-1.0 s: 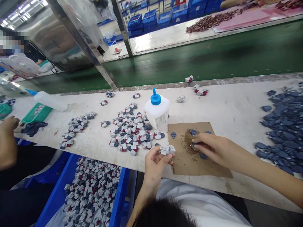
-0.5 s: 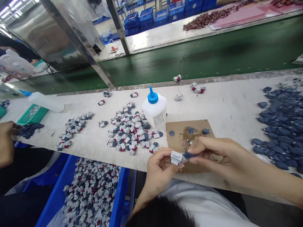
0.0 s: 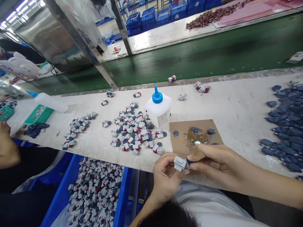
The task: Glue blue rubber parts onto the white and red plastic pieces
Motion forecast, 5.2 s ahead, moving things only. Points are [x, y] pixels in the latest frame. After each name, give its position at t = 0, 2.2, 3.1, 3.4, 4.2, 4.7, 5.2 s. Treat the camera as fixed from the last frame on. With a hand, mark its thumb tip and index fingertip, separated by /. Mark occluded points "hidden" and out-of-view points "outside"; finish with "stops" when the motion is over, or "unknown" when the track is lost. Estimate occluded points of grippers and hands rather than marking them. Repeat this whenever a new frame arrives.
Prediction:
white and red plastic piece: [172, 79] [139, 70] [144, 142] [169, 152] [174, 152] [175, 151] [191, 154]
blue rubber part: hidden hidden hidden [262, 138] [200, 138] [202, 145] [205, 155]
left hand: [191, 169]/[185, 164] [144, 71]/[142, 72] [134, 139]/[129, 142] [171, 154]/[164, 147] [176, 154]/[175, 152] [178, 152]/[176, 150] [194, 158]/[188, 153]

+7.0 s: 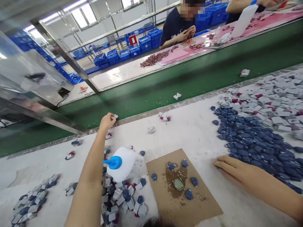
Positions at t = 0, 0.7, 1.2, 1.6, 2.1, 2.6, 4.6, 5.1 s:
white and red plastic piece: [114, 117] outside [154, 221] [154, 224] [170, 226] outside hidden hidden
blue rubber part: hidden [194, 192] [178, 189] [179, 203] outside outside hidden hidden
white and red plastic piece: [177, 96] [177, 96] [177, 96] [177, 96] [177, 96] [177, 96] [177, 96] [108, 120]
left hand: [117, 117]/[115, 116] outside/[103, 220] outside/[151, 226] outside outside outside [123, 207]/[110, 194] [112, 114]/[110, 112]
right hand: [221, 169]/[212, 167] [194, 196]/[186, 188] [181, 191]/[173, 186] [181, 192]/[173, 187] outside/[179, 226] outside unknown

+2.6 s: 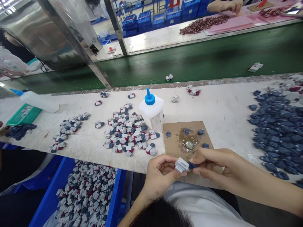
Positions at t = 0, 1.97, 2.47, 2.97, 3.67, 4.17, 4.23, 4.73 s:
white and red plastic piece: [169, 78] [169, 78] [135, 79] [144, 99] [172, 157] [177, 156] [178, 155] [183, 165]
blue rubber part: hidden hidden hidden hidden [197, 144] [193, 154] [192, 155] [193, 165]
left hand: [194, 179]/[180, 165] [139, 141]/[135, 125] [139, 74]/[137, 73] [120, 115]/[119, 117] [177, 162]/[170, 156] [183, 161]/[174, 157] [184, 162]/[173, 157] [194, 179]/[180, 166]

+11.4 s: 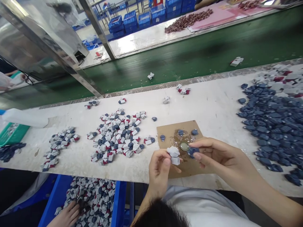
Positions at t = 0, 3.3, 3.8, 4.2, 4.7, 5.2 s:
white and red plastic piece: [151, 76] [151, 157] [154, 160] [150, 156] [151, 157] [157, 156]
left hand: [169, 158]/[170, 157] [150, 155]/[140, 152] [157, 160]/[153, 155] [153, 158]/[153, 152] [153, 157]/[155, 154] [160, 157]/[158, 152]
right hand: [193, 155]/[188, 149] [281, 141]/[269, 135] [255, 120]/[243, 129] [207, 139]/[205, 142] [189, 144]/[183, 145] [191, 146]/[185, 151]

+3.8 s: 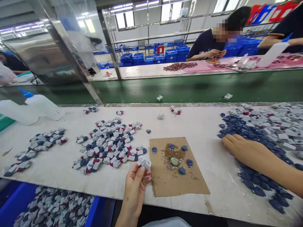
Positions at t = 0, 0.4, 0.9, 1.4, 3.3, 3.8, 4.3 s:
white and red plastic piece: [160, 98] [160, 98] [160, 98] [160, 98] [160, 98] [113, 94] [125, 163]
left hand: [147, 167]/[143, 164] [144, 164]/[144, 161] [144, 164]/[145, 162] [150, 165]/[149, 162] [117, 100]/[114, 95] [123, 93]/[119, 92] [129, 161]/[129, 159]
right hand: [233, 142]/[226, 150] [195, 154]/[194, 158] [179, 156]/[174, 158] [181, 160]/[175, 166] unknown

